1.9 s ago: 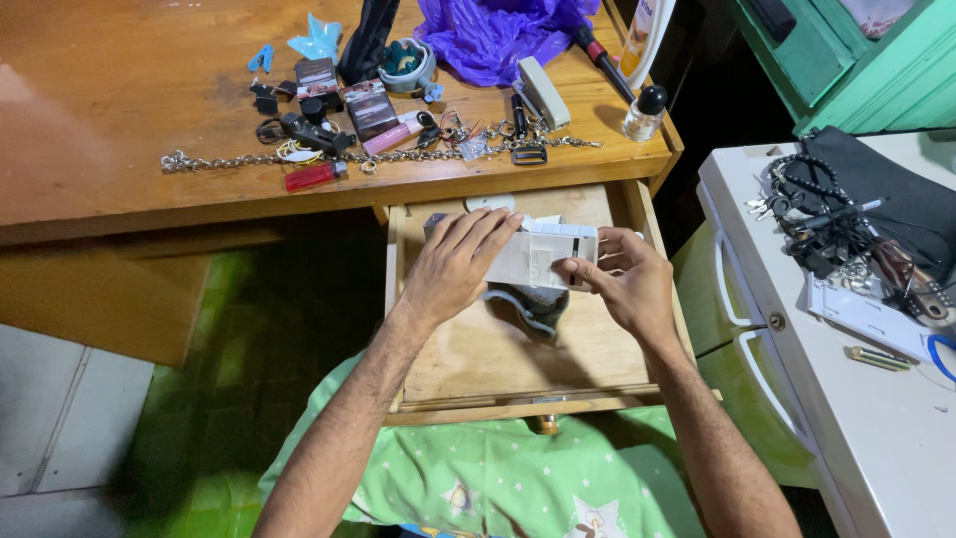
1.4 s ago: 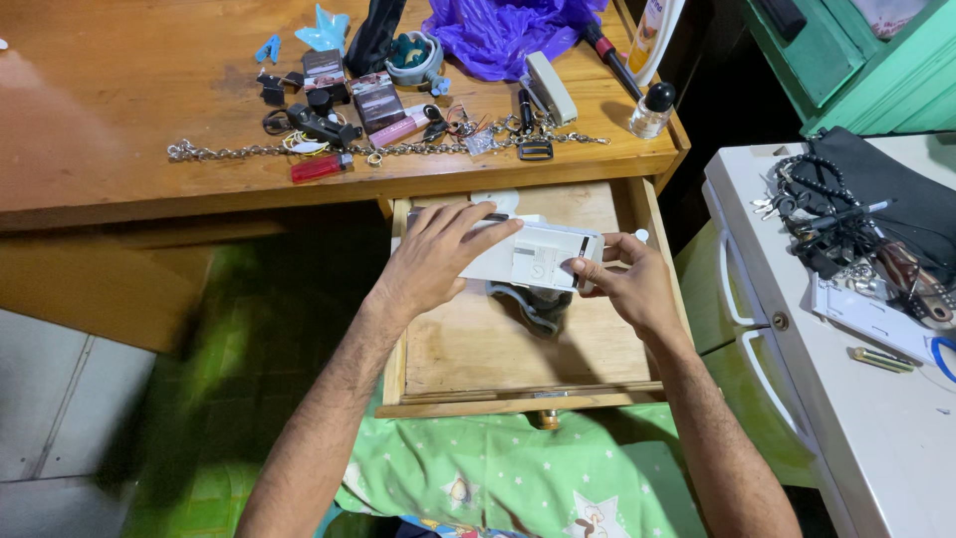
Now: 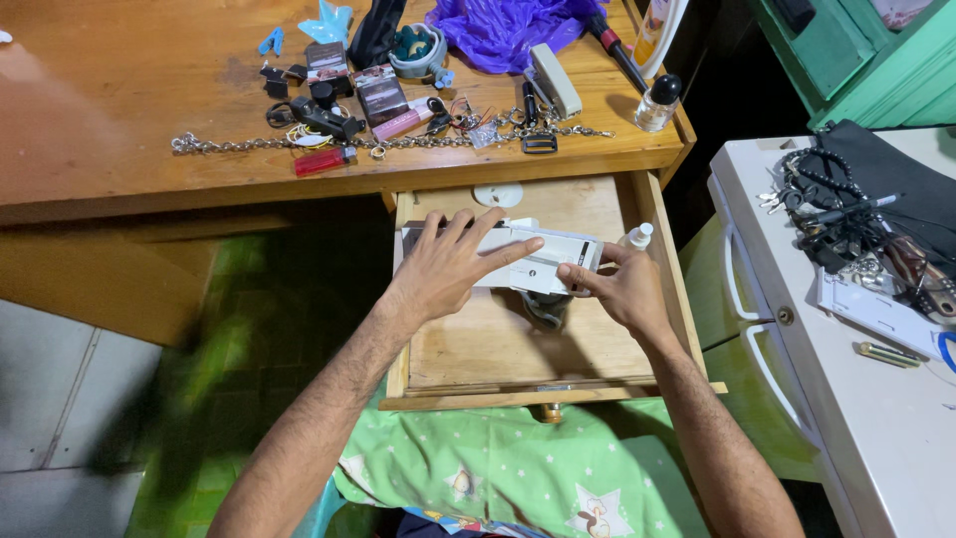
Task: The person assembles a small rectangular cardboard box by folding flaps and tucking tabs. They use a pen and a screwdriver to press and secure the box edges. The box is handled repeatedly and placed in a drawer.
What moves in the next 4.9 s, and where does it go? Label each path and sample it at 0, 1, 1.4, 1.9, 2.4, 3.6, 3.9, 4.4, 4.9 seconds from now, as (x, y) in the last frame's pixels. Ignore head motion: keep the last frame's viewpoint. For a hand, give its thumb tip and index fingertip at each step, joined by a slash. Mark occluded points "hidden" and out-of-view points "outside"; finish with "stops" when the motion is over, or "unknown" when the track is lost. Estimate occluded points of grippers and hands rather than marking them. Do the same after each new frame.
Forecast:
small black and white cardboard box: (456, 253) (475, 268) (485, 254) (486, 248) (497, 254) (487, 263) (491, 265) (503, 260) (508, 256)
white plastic packaging tray with leaflet: (547, 262) (544, 271) (555, 257) (550, 250) (546, 259) (540, 264) (537, 262) (531, 257) (526, 249)
left hand: (471, 266)/(542, 242) (476, 285)/(549, 257) (496, 265)/(536, 239) (502, 258)/(532, 232) (511, 264)/(542, 236) (506, 282)/(522, 259) (511, 282)/(527, 261) (507, 296)/(529, 241) (518, 293)/(518, 232)
right hand: (562, 272)/(576, 258) (550, 275)/(552, 258) (553, 261)/(574, 234) (557, 260)/(569, 239) (560, 267)/(553, 243) (560, 268)/(546, 247) (568, 281)/(542, 246) (573, 266)/(555, 238) (551, 262)/(571, 248)

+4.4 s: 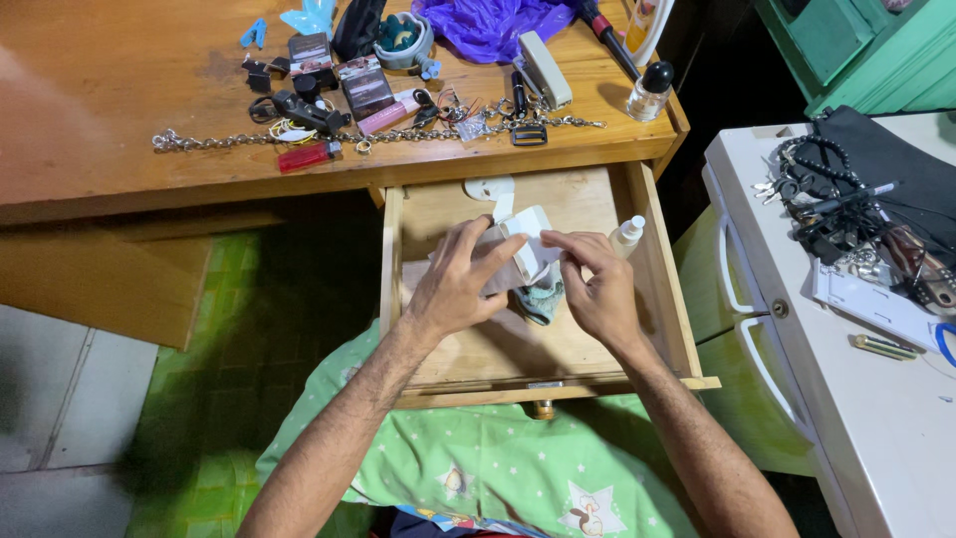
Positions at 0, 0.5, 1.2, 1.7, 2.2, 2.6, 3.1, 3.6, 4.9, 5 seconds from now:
small black and white cardboard box: (496, 257) (500, 253) (506, 265) (505, 265) (504, 267) (505, 269) (502, 270) (501, 270) (476, 263) (474, 261)
white plastic packaging tray with leaflet: (524, 254) (518, 246) hidden hidden hidden hidden hidden hidden (529, 280) (530, 279)
left hand: (501, 294)/(521, 238) (511, 291)/(509, 229) (513, 295)/(522, 246) (519, 301)/(502, 229) (520, 294)/(514, 232) (517, 294)/(512, 239) (512, 283)/(528, 255) (509, 288)/(530, 257) (465, 287)/(529, 251) (461, 287)/(525, 249)
right hand: (567, 262)/(547, 235) (544, 259)/(564, 244) (544, 265)/(546, 242) (533, 270)/(537, 250) (540, 263)/(540, 246) (536, 268)/(540, 257) (537, 271)/(539, 256) (538, 271)/(543, 258) (528, 279)/(524, 276) (528, 279)/(527, 277)

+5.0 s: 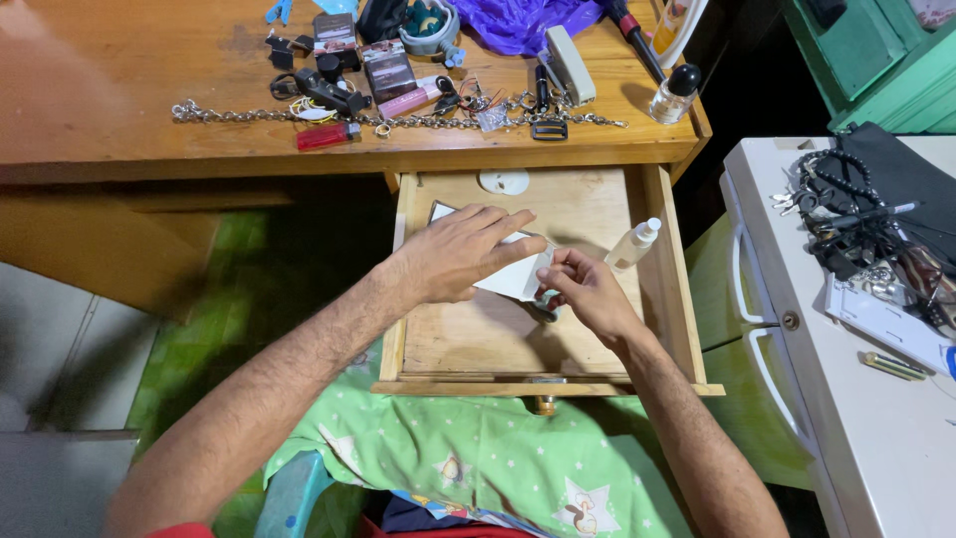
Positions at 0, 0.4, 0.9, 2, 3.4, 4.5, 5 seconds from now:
small black and white cardboard box: (487, 251) (464, 232) (464, 218) (449, 201) (468, 220) (450, 234) (446, 229)
white plastic packaging tray with leaflet: (542, 272) (526, 266) (542, 263) (560, 232) (560, 236) (552, 249) (549, 258)
left hand: (472, 277)/(541, 241) (457, 273)/(534, 222) (462, 256)/(536, 220) (433, 218)/(439, 159) (484, 274)/(459, 216) (457, 242)/(425, 204) (435, 224)/(438, 230)
right hand: (540, 272)/(539, 271) (554, 267)/(541, 257) (547, 267)/(544, 257) (581, 249)/(568, 231) (574, 247)/(576, 240) (565, 258)/(583, 245) (556, 263)/(590, 238)

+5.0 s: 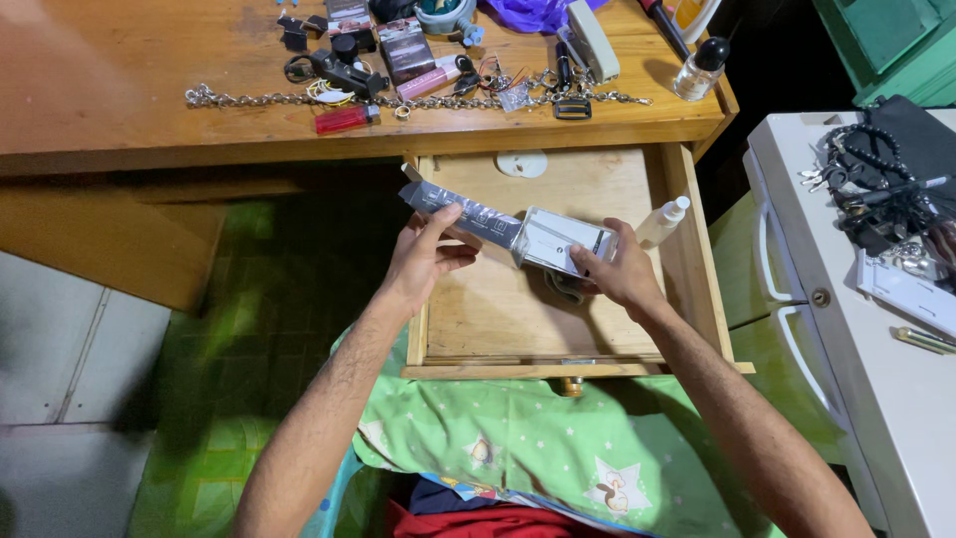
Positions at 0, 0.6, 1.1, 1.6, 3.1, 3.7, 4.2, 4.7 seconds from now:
small black and white cardboard box: (463, 215) (479, 207) (496, 221) (491, 218) (497, 232) (476, 220) (460, 207) (457, 196)
white plastic packaging tray with leaflet: (566, 244) (552, 243) (568, 242) (568, 242) (568, 242) (555, 242) (562, 246) (523, 251)
left hand: (454, 210)/(455, 216) (509, 249)/(453, 187) (497, 246)/(478, 190) (505, 248)/(484, 199) (504, 256)/(487, 227) (483, 241)/(465, 195) (460, 237)/(445, 178) (470, 219)/(448, 184)
right hand: (574, 249)/(607, 223) (560, 262)/(574, 231) (526, 292)/(527, 253) (517, 271)/(528, 236) (570, 249)/(593, 214) (571, 285)/(576, 221) (580, 294)/(576, 247) (556, 270)/(543, 253)

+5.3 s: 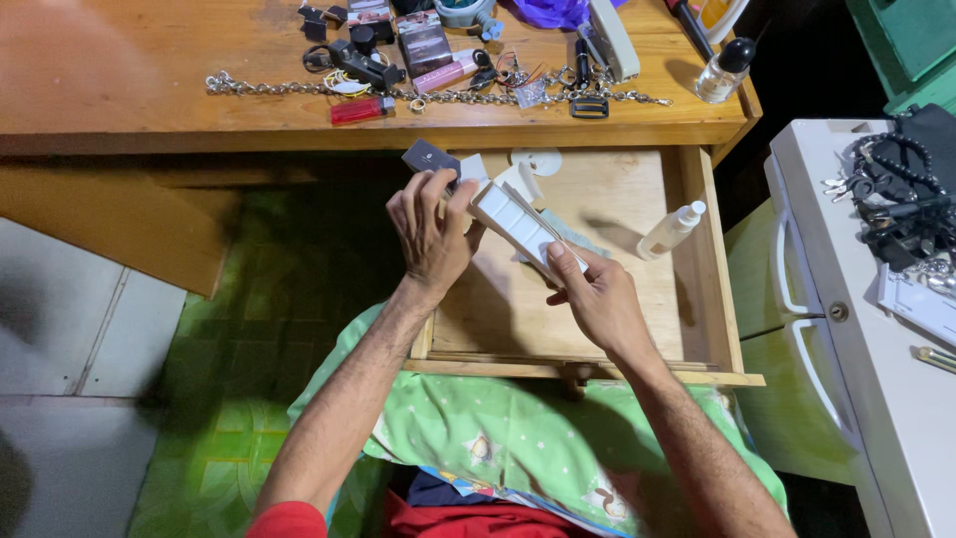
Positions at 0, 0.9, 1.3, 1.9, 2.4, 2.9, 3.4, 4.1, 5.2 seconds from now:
small black and white cardboard box: (453, 182) (440, 180) (446, 181) (453, 186) (456, 175) (470, 176) (463, 175) (466, 178) (496, 173)
white plastic packaging tray with leaflet: (526, 230) (523, 230) (517, 235) (513, 234) (518, 241) (499, 255) (503, 252) (520, 237) (561, 230)
left hand: (485, 210)/(470, 183) (481, 209)/(480, 192) (476, 216)/(474, 190) (484, 220)/(476, 192) (479, 211)/(477, 190) (483, 208)/(463, 187) (481, 208)/(466, 184) (501, 215)/(486, 182) (507, 204)/(525, 177)
right hand: (555, 246)/(538, 253) (543, 241)/(538, 249) (522, 286)/(538, 247) (521, 282)/(529, 259) (512, 285)/(527, 232) (500, 308)/(511, 250) (497, 300)/(510, 244) (523, 283)/(534, 235) (557, 258)/(577, 224)

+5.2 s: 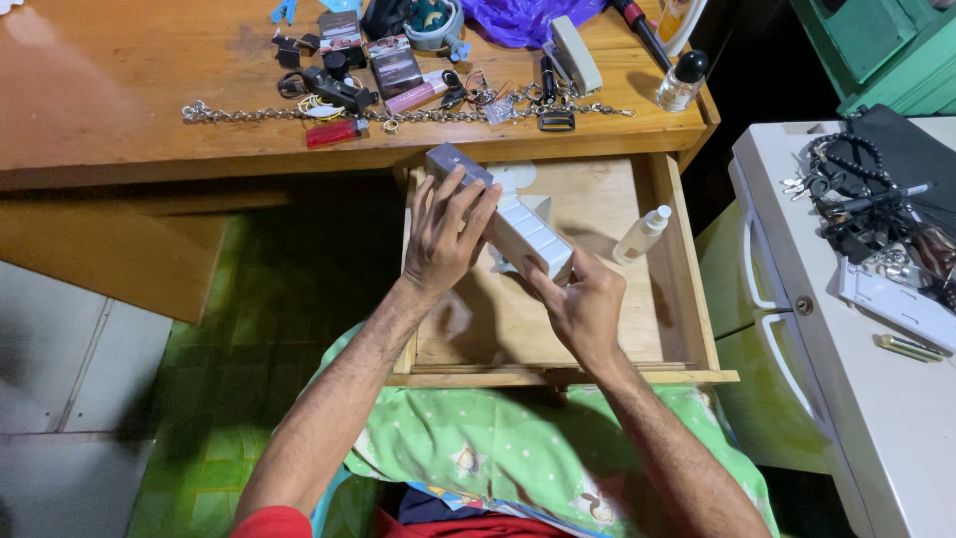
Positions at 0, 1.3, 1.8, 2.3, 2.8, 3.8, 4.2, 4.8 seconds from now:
small black and white cardboard box: (468, 185) (499, 200) (507, 190) (499, 201) (493, 217) (487, 223) stops
white plastic packaging tray with leaflet: (529, 236) (557, 238) (569, 236) (557, 248) hidden hidden hidden hidden
left hand: (481, 214)/(495, 188) (517, 230)/(537, 195) (488, 201)/(446, 155) (449, 202)/(426, 151) (453, 209)/(439, 168) (439, 206)/(428, 177) (424, 203)/(423, 169) (443, 209)/(441, 174)
right hand: (530, 264)/(547, 230) (540, 249)/(548, 239) (569, 224)/(558, 216) (560, 220)/(563, 212) (556, 226)/(553, 225) (566, 225)/(543, 233) (558, 241)/(535, 233) (542, 249)/(541, 245)

